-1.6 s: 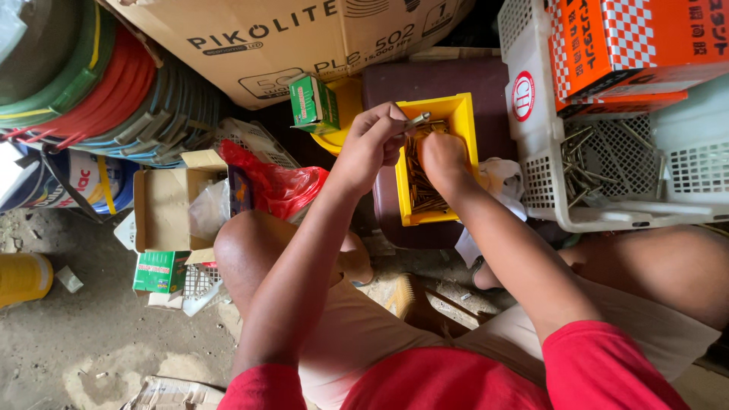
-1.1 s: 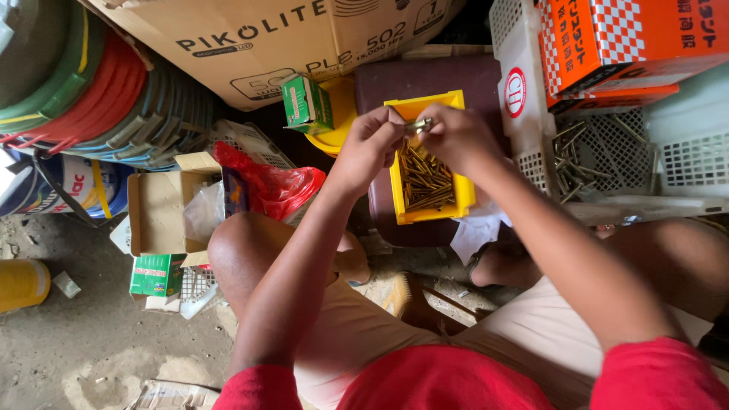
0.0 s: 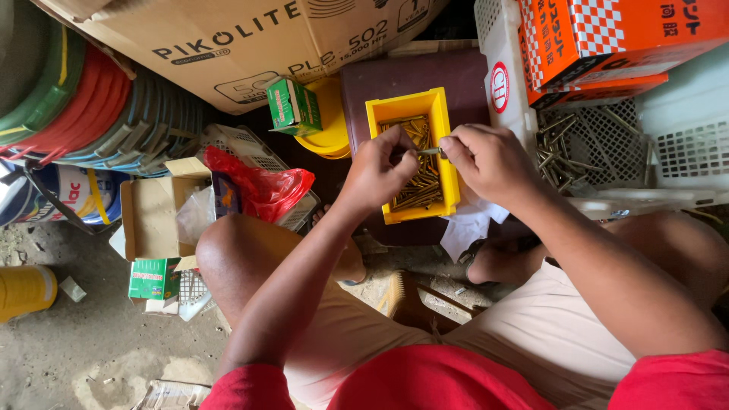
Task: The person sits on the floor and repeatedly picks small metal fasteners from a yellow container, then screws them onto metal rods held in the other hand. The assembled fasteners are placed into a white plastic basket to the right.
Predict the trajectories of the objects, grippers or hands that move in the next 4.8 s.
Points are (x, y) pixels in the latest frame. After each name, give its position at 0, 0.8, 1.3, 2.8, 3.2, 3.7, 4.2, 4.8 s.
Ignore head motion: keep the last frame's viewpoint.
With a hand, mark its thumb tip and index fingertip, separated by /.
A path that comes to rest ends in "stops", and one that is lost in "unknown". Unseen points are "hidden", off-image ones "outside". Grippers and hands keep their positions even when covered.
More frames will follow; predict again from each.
metal anchor bolt with sleeve: (424, 151) (428, 156) (426, 154) (423, 156) (425, 148) (492, 109) (570, 147) hidden
small metal nut: hidden hidden hidden (443, 152) (444, 145) (528, 95) hidden hidden
left hand: (412, 155)/(416, 156) (415, 160)/(419, 158) (414, 158)/(418, 155) (413, 160)/(417, 158) (414, 155)/(419, 151) (418, 135)/(418, 139) (419, 121)/(416, 131) (366, 90)/(367, 108)
right hand: (445, 139)/(453, 152) (448, 141)/(461, 163) (449, 148)/(450, 149) (432, 159)/(437, 148) (441, 144)/(439, 129) (513, 101)/(514, 96) (573, 121)/(577, 126) (554, 102)/(560, 94)

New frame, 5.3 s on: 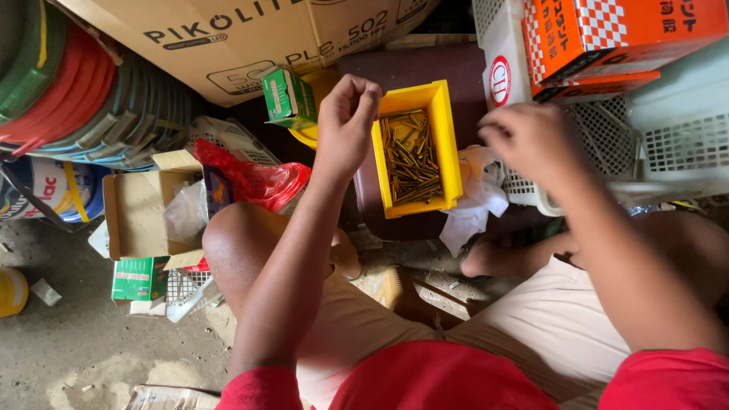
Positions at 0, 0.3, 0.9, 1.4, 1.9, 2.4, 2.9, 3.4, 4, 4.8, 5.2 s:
metal sleeve tube: hidden hidden hidden hidden hidden hidden (397, 123) (400, 110) hidden hidden (463, 136)
left hand: (376, 86)/(376, 102) (364, 84)/(367, 100) (355, 86)/(360, 102) (358, 85)/(358, 103) (354, 85)/(354, 102) (358, 87)/(356, 104) (361, 87)/(359, 104) (360, 87)/(358, 105) (363, 89)/(358, 106) (368, 91)/(364, 109) (416, 161)/(417, 159)
right hand: (485, 130)/(484, 122) (438, 148)/(442, 143) (435, 114)/(432, 113) (419, 112)/(420, 116) (399, 118)/(401, 126) (405, 124)/(404, 130) (403, 131)/(394, 129) (394, 114)/(390, 120) (413, 116)/(404, 126) (391, 131)/(412, 143) (465, 137)/(465, 140)

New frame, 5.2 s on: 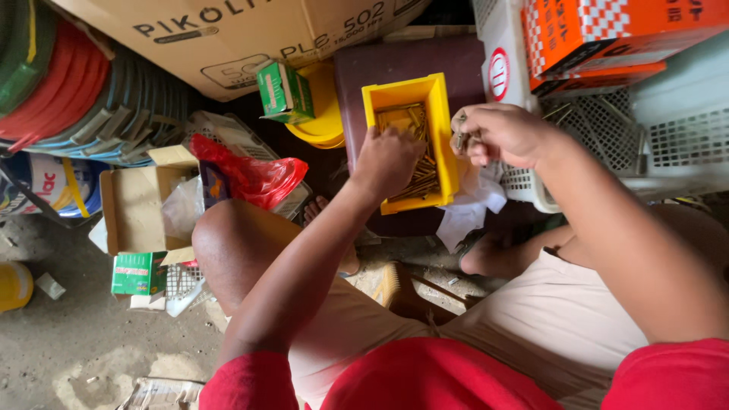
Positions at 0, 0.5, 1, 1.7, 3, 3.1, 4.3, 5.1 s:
metal sleeve tube: (459, 130) (479, 123) (480, 121) (472, 117) (473, 111) (474, 110) (474, 118) (494, 84)
threaded metal rod: hidden hidden hidden (426, 118) (435, 105) (435, 105) (463, 143) (462, 113)
left hand: (413, 155)/(414, 153) (410, 161)/(409, 171) (410, 163)/(404, 174) (408, 98)/(414, 96) (389, 85)/(392, 86) (391, 85)/(392, 85) (446, 122)/(467, 118) (447, 119)/(454, 134)
right hand: (461, 130)/(461, 134) (483, 122)/(476, 128) (479, 120)/(471, 120) (478, 117)/(462, 114) (476, 114)/(471, 118) (476, 112)/(472, 114) (457, 117)/(461, 132) (501, 81)/(500, 72)

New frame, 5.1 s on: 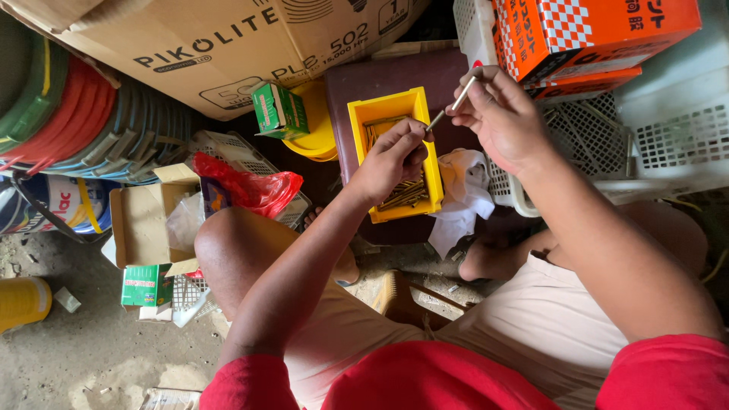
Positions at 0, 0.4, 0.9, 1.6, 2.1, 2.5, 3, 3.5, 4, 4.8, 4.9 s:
metal sleeve tube: (464, 93) (456, 98) (425, 130) (362, 74) (298, 66) (294, 67) (337, 91) (404, 137) (404, 137) (396, 128) (386, 117)
threaded metal rod: (434, 122) (436, 119) (418, 138) (359, 78) (297, 70) (293, 71) (335, 94) (401, 138) (402, 139) (394, 129) (384, 118)
small metal washer: hidden hidden hidden hidden hidden hidden hidden (420, 129) (416, 132) (406, 123) (395, 111)
left hand: (421, 129)/(429, 143) (419, 130)/(426, 143) (415, 130)/(425, 134) (355, 86)/(363, 100) (291, 79)/(305, 90) (289, 81)/(304, 90) (322, 86)/(337, 108) (394, 126)/(395, 151) (398, 126)/(399, 149) (389, 120)/(395, 141) (377, 112)/(385, 132)
right hand: (470, 90)/(469, 82) (462, 93)/(461, 88) (430, 127)/(432, 120) (430, 125)/(426, 118) (397, 128)/(398, 136) (404, 128)/(402, 139) (383, 130)/(381, 129) (425, 124)/(422, 127) (421, 128)/(419, 124) (420, 121)/(412, 111) (421, 117)/(418, 111)

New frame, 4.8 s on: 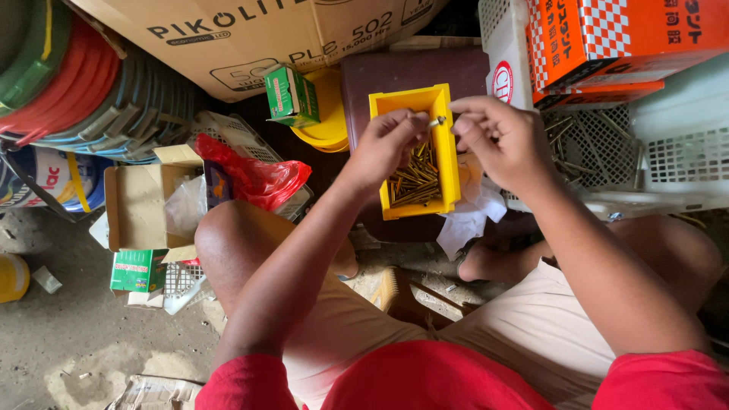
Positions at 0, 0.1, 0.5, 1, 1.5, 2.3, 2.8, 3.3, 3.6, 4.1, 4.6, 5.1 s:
metal sleeve tube: (431, 124) (422, 111) (365, 91) (355, 90) (362, 91) (372, 97) (424, 136) (450, 156) (450, 156) (451, 159) stops
threaded metal rod: (428, 125) (419, 113) (363, 93) (354, 93) (360, 93) (370, 99) (421, 137) (448, 156) (447, 156) (449, 159) stops
small metal washer: (441, 120) (432, 107) (373, 84) (363, 83) (369, 84) (380, 90) (432, 133) (460, 156) (461, 153) (462, 157) (463, 157) hidden
small metal nut: hidden hidden hidden hidden hidden hidden (461, 137) (467, 155) (469, 153) (469, 157) (471, 157) hidden
left hand: (424, 116)/(427, 137) (413, 105)/(418, 127) (356, 85)/(367, 109) (346, 84)/(359, 107) (349, 83)/(364, 107) (360, 87)/(367, 109) (418, 133)/(410, 153) (439, 153)/(432, 166) (440, 155)/(436, 175) (439, 155)/(435, 174) (439, 155)/(433, 180) (444, 159)/(438, 171)
right hand: (460, 119)/(450, 108) (461, 115)/(455, 108) (420, 124)/(422, 126) (426, 127)/(423, 130) (429, 129)/(425, 134) (417, 130)/(416, 140) (464, 144)/(464, 130) (469, 155)/(469, 147) (471, 152)/(469, 143) (469, 157)/(468, 145) (469, 161)/(468, 147) (470, 142)/(477, 177)

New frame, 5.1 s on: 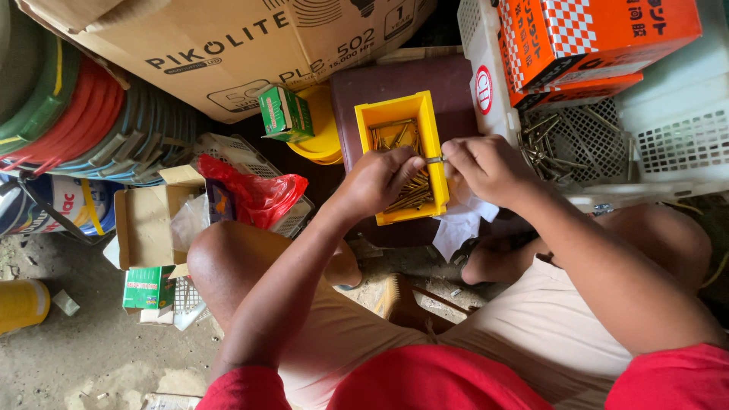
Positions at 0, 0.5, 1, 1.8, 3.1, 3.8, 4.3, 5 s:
metal sleeve tube: (432, 161) (430, 163) (430, 162) (429, 157) (423, 157) (553, 118) hidden hidden
threaded metal rod: (429, 161) (428, 163) (427, 162) (426, 157) (423, 157) (553, 118) hidden hidden
left hand: (420, 159)/(417, 171) (420, 161)/(418, 167) (420, 163)/(418, 165) (418, 158)/(416, 161) (419, 163)/(421, 156) (383, 133)/(375, 140) (369, 123)/(360, 133) (340, 91)/(341, 108)
right hand: (444, 141)/(455, 175) (443, 146)/(451, 168) (442, 149)/(448, 163) (435, 171)/(441, 142) (435, 155)/(435, 144) (571, 86)/(579, 84) (569, 133)/(572, 129) (547, 119)/(550, 119)

